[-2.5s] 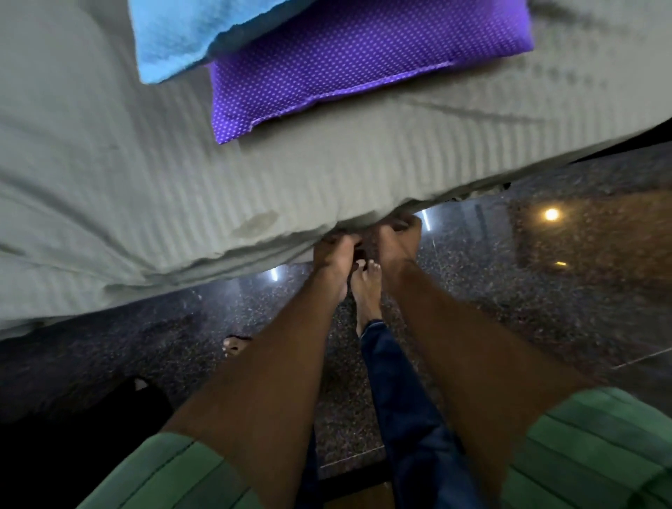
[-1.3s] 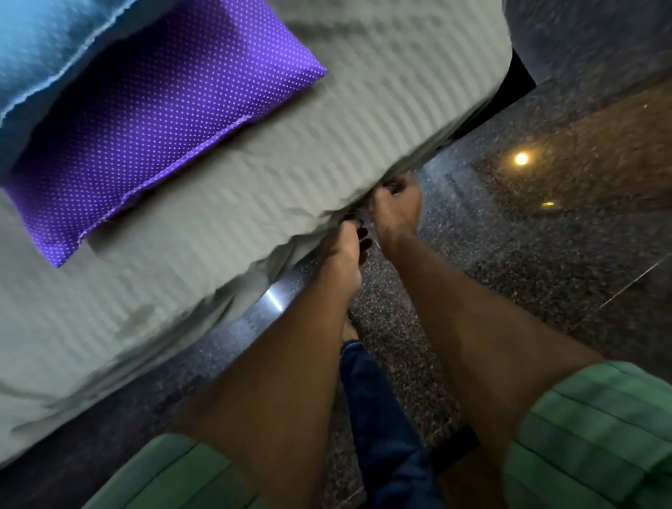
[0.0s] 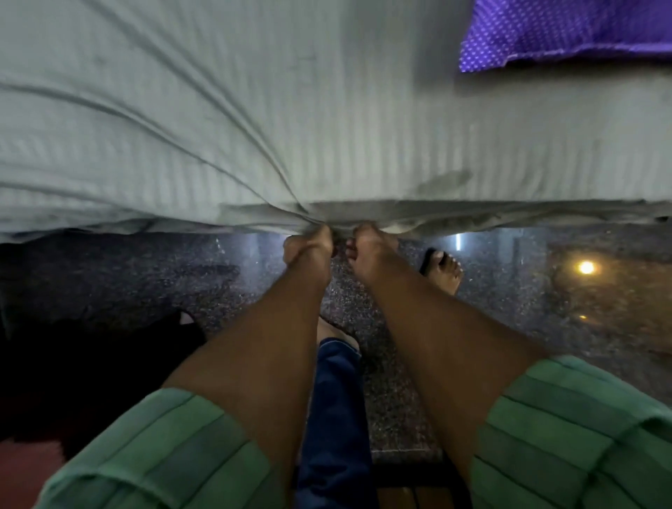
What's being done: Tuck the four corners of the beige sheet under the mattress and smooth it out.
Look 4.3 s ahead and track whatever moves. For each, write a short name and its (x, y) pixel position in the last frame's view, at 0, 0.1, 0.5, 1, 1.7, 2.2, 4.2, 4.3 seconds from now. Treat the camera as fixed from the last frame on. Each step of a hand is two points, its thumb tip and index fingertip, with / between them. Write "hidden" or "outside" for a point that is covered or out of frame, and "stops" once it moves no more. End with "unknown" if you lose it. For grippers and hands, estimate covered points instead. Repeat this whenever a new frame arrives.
beige striped bed sheet: (336, 115) (323, 118) (269, 114) (236, 115) (211, 103) (112, 53) outside outside
left hand: (327, 223)/(322, 238) (322, 222)/(322, 234) (247, 218)/(256, 212) (240, 251)/(240, 249) (186, 225)/(192, 231) (57, 203)/(87, 211) outside outside
right hand: (355, 230)/(350, 235) (359, 226)/(353, 229) (276, 223)/(273, 225) (260, 236)/(254, 240) (227, 237)/(221, 246) (112, 220)/(103, 227) outside outside

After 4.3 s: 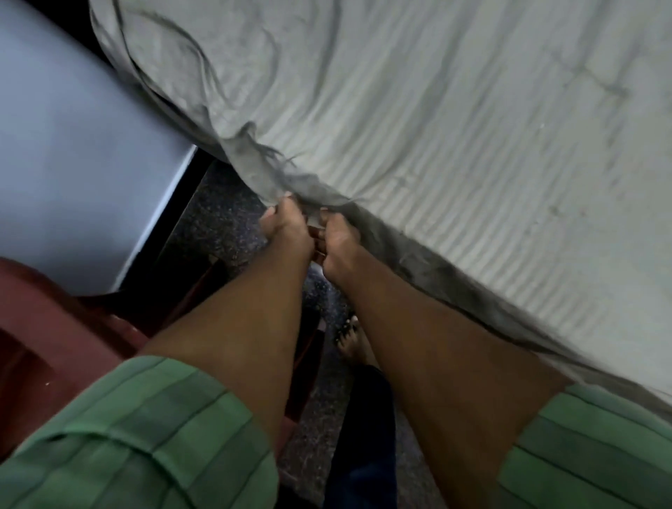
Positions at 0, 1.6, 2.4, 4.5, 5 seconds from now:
beige striped bed sheet: (452, 147) outside outside hidden hidden
left hand: (293, 196)/(298, 204) (125, 95)/(129, 102) (110, 60)/(114, 89) unknown
right hand: (316, 215)/(307, 221) (167, 111)/(161, 90) (130, 108)/(124, 65) unknown

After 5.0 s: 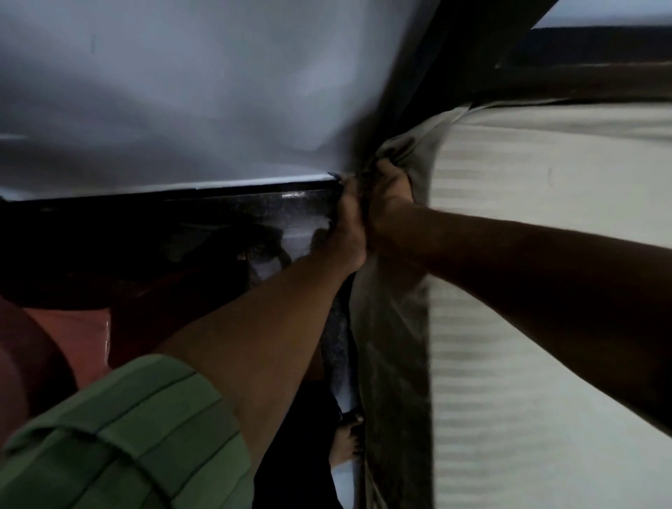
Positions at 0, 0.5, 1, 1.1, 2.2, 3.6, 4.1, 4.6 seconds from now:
beige striped bed sheet: hidden hidden (531, 214) (551, 248) (546, 343) (505, 423) (500, 432) (494, 440)

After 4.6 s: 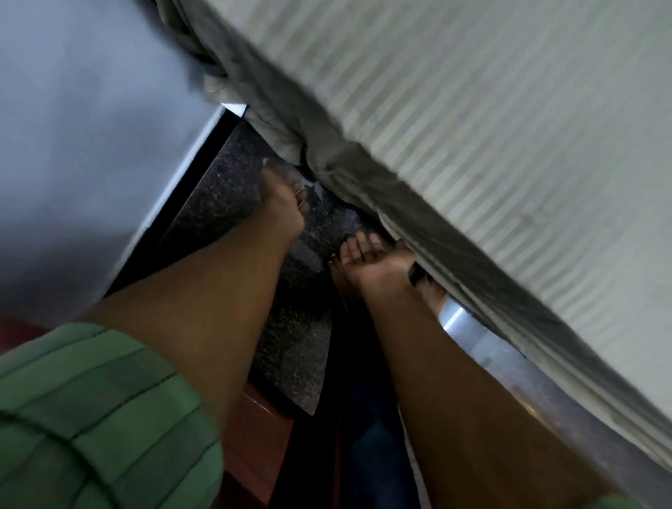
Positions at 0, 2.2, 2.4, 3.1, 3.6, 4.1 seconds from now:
beige striped bed sheet: (494, 157) hidden (497, 162) (447, 116) (431, 108) (516, 156)

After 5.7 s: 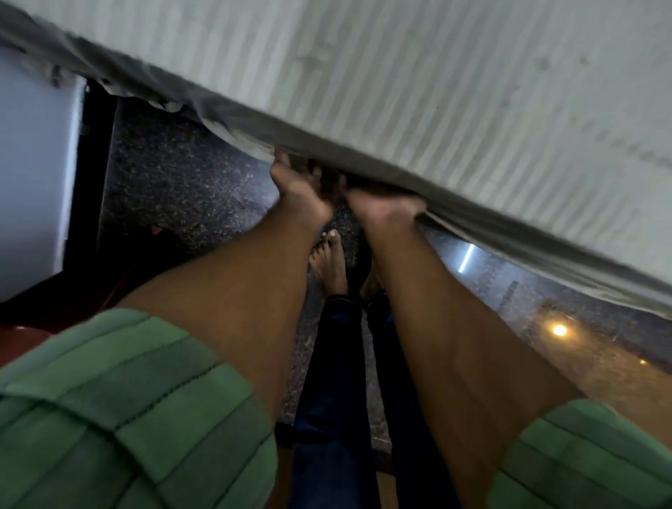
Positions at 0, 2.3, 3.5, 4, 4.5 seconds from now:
beige striped bed sheet: (420, 105) (571, 171) outside outside outside
left hand: (282, 143)/(320, 138) (463, 215)/(492, 219) outside unknown
right hand: (412, 176)/(384, 154) (595, 256)/(545, 241) outside unknown

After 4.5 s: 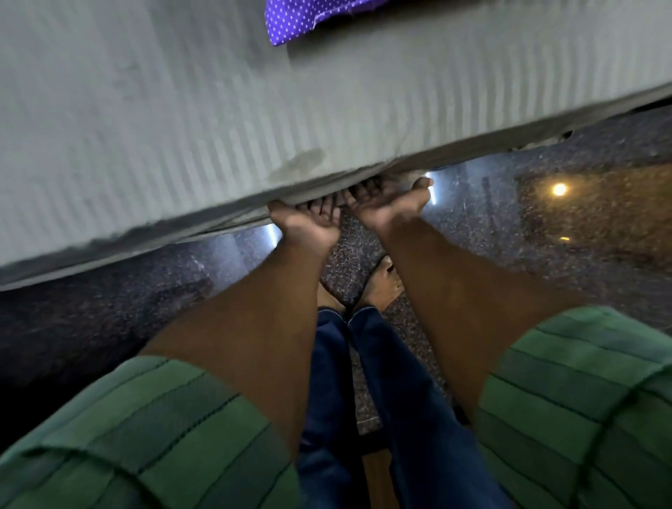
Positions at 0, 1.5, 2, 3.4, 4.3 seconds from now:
beige striped bed sheet: (284, 110) (413, 80) (431, 73) outside outside
left hand: (280, 197)/(316, 185) (414, 156)/(442, 149) (501, 147)/(534, 157) unknown
right hand: (423, 170)/(375, 170) (502, 127)/(501, 126) (519, 149)/(515, 149) unknown

